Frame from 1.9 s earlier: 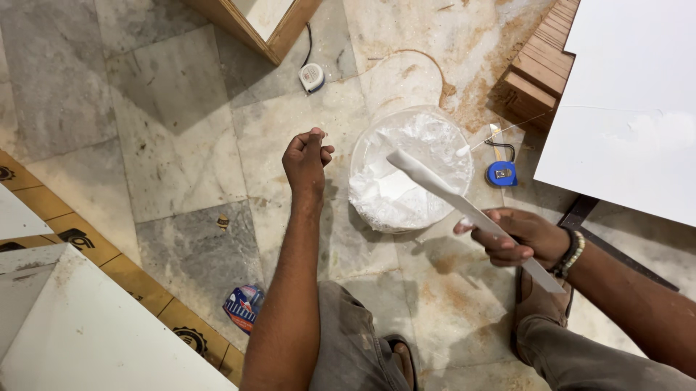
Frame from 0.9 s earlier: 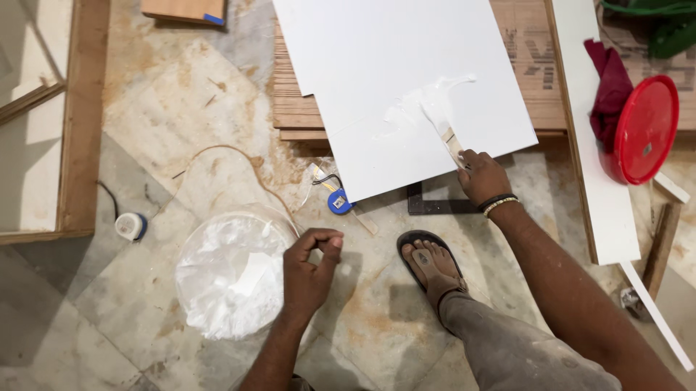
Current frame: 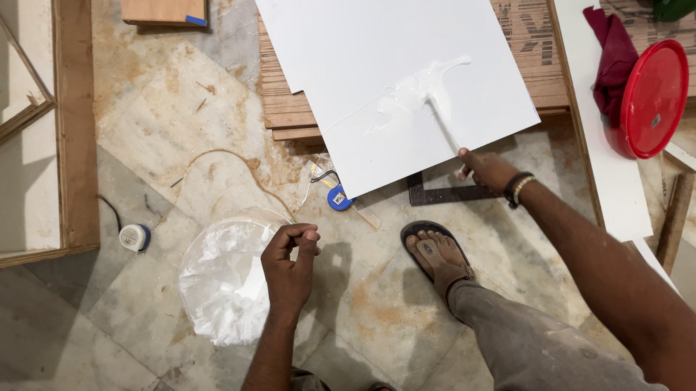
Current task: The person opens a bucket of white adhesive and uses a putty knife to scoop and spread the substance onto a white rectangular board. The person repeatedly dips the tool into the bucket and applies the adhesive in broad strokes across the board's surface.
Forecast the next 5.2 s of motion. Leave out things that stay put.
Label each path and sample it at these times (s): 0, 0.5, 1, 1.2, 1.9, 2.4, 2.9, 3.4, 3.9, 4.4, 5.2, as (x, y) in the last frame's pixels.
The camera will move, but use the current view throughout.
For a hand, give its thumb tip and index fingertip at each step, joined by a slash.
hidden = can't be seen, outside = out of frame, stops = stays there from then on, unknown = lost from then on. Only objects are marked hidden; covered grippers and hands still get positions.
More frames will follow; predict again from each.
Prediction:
long flat white spreader strip (putty knife): (450, 141) (456, 155) (389, 196) (317, 216) (292, 217) (321, 230) (311, 215) (326, 245) (316, 244) (299, 237) (310, 252)
left hand: (312, 233)/(314, 230) (298, 235)/(300, 232) (154, 267)/(150, 261) (120, 299)/(120, 293) (102, 348)/(112, 339) (152, 287)/(160, 282) (147, 289)/(157, 284) (143, 290)/(152, 284) (140, 295)/(149, 290) (136, 302)/(146, 295) (132, 306)/(137, 302)
right hand: (465, 154)/(464, 180) (462, 157)/(458, 190) (413, 207)/(418, 201) (331, 228)/(321, 203) (298, 228)/(284, 216) (351, 237)/(338, 213) (339, 237)/(322, 213) (338, 229)/(341, 260) (344, 247)/(342, 244) (321, 230)/(299, 225) (322, 237)/(345, 288)

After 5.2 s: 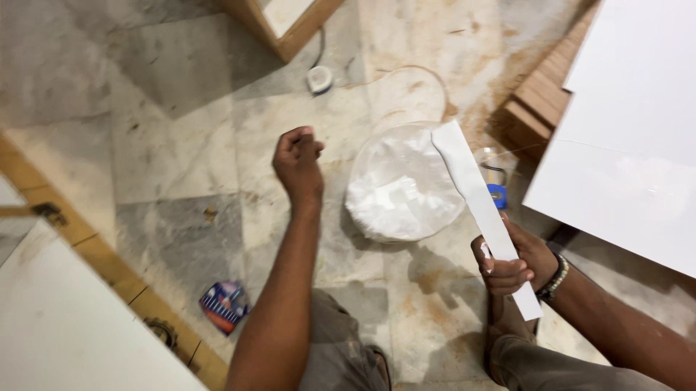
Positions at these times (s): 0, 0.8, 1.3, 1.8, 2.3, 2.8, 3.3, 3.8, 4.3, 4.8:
long flat white spreader strip (putty knife): (486, 215) (608, 204) (615, 207) (621, 197) (599, 198) (579, 206) (567, 223) (540, 234) (559, 242) (444, 175)
left hand: (307, 131)/(309, 132) (517, 227)/(517, 218) (500, 218)/(499, 209) (494, 218)/(493, 208) (491, 218)/(490, 209) (488, 223)/(489, 212) (485, 221)/(486, 210) (477, 212)/(479, 203) (382, 131)/(380, 123) (343, 144)/(340, 135)
right hand: (505, 213)/(496, 267) (602, 222)/(629, 209) (615, 212)/(606, 209) (626, 202)/(606, 218) (600, 205)/(585, 226) (585, 207)/(562, 226) (574, 224)/(546, 240) (544, 239)/(526, 259) (581, 270)/(575, 282) (441, 182)/(448, 183)

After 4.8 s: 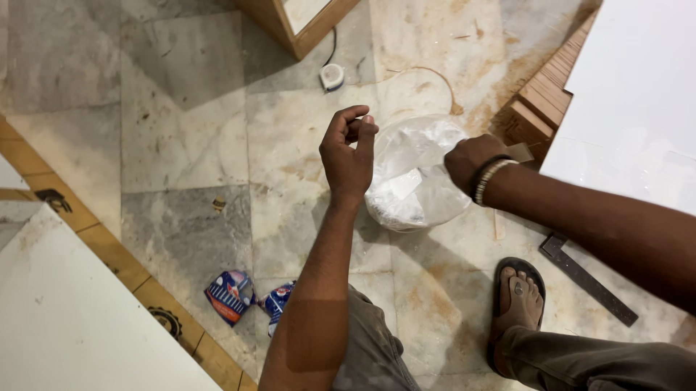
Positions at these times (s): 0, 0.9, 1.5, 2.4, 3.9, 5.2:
long flat white spreader strip (putty knife): (462, 162) (494, 204) (534, 205) (487, 222) (652, 268) (584, 257)
left hand: (371, 119)/(368, 111) (386, 113)/(387, 112) (366, 113)/(367, 116) (362, 114)/(364, 117) (552, 202)/(549, 196) (530, 207)/(528, 200)
right hand: (459, 168)/(465, 170) (515, 231)/(527, 211) (549, 208)/(559, 204) (512, 228)/(494, 236) (657, 278)/(645, 290) (587, 261)/(564, 277)

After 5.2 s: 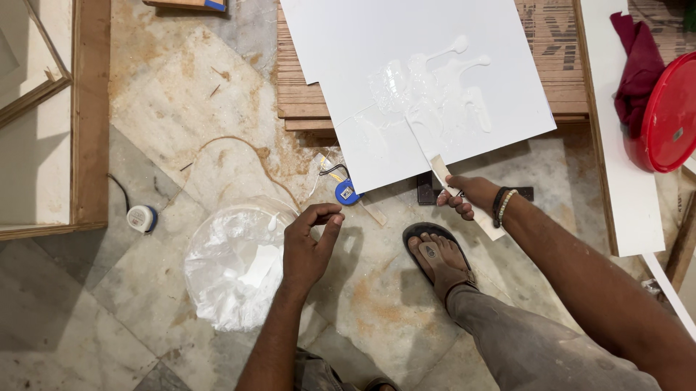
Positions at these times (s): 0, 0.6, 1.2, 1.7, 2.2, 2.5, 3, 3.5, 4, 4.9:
long flat white spreader strip (putty knife): (444, 176) (440, 145) (424, 178) (406, 178) (281, 229) (273, 236) (306, 221) (302, 196) (302, 218) (311, 244)
left hand: (340, 217)/(337, 208) (335, 219)/(333, 210) (328, 221)/(326, 212) (232, 229)/(231, 221) (141, 301)/(145, 293) (132, 324)/(137, 313) (159, 279)/(164, 271) (120, 289)/(125, 283) (125, 286)/(130, 280) (127, 287)/(131, 282)
right hand: (449, 176)/(444, 204) (449, 170)/(455, 150) (450, 201)/(449, 192) (438, 189)/(429, 186) (282, 233)/(289, 227) (279, 238)/(282, 236) (327, 222)/(317, 202) (347, 212)/(327, 191) (328, 216)/(319, 217) (320, 227)/(337, 280)

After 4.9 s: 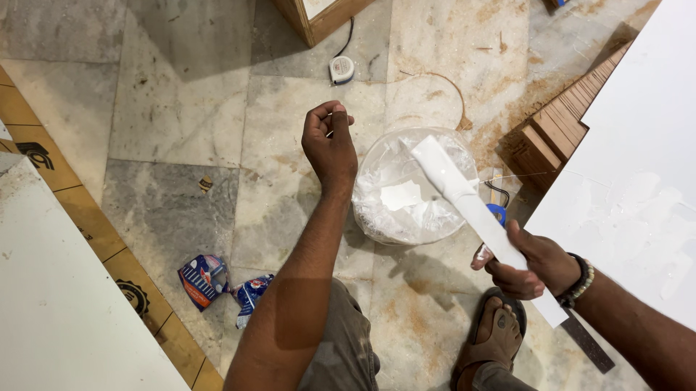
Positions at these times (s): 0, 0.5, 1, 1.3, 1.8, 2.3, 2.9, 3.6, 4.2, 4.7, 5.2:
long flat white spreader strip (putty knife): (487, 226) (463, 217) (491, 212) (536, 205) (663, 176) (618, 160) (603, 158) (581, 178) (462, 197) (449, 180) (420, 181)
left hand: (341, 108)/(341, 107) (343, 109)/(343, 108) (345, 111)/(347, 111) (362, 110)/(363, 112) (458, 172)/(455, 168) (479, 197)/(476, 188) (464, 191)/(462, 184) (444, 177)/(442, 170) (353, 129)/(353, 125) (334, 126)/(334, 124) (325, 122)/(326, 121)
right hand: (510, 223)/(476, 268) (488, 242)/(481, 227) (509, 230)/(514, 210) (549, 228)/(573, 209) (644, 199)/(663, 190) (609, 179)/(621, 164) (583, 171)/(601, 162) (581, 194)/(581, 181) (509, 218)/(488, 183) (461, 194)/(459, 178) (434, 195)/(423, 173)

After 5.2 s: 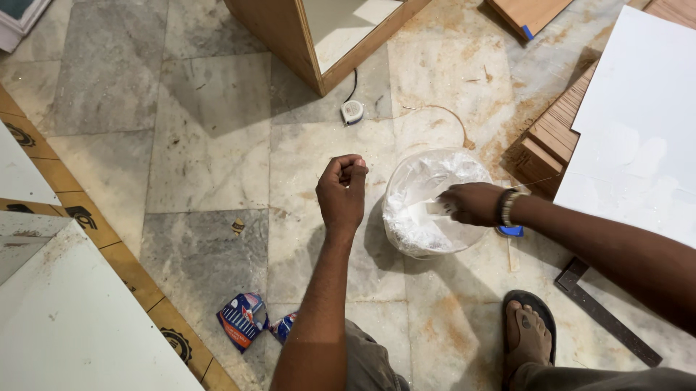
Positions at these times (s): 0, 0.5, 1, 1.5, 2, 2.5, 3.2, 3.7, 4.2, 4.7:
long flat white spreader strip (putty knife): (440, 207) (489, 239) (493, 231) (469, 237) (488, 235) (488, 234) (477, 253) (503, 234) (605, 219) (593, 232)
left hand: (361, 161)/(360, 160) (379, 154)/(379, 155) (345, 155)/(346, 158) (350, 154)/(351, 157) (348, 152)/(349, 155) (346, 153)/(347, 156) (344, 155)/(345, 158) (355, 151)/(355, 152) (371, 146)/(371, 147) (394, 151)/(395, 151)
right hand: (456, 219)/(442, 200) (516, 271)/(521, 243) (522, 244)/(503, 267) (491, 266)/(486, 239) (508, 253)/(507, 230) (502, 254)/(510, 239) (496, 272)/(483, 284) (534, 263)/(523, 280) (605, 234)/(592, 256) (598, 234)/(574, 252)

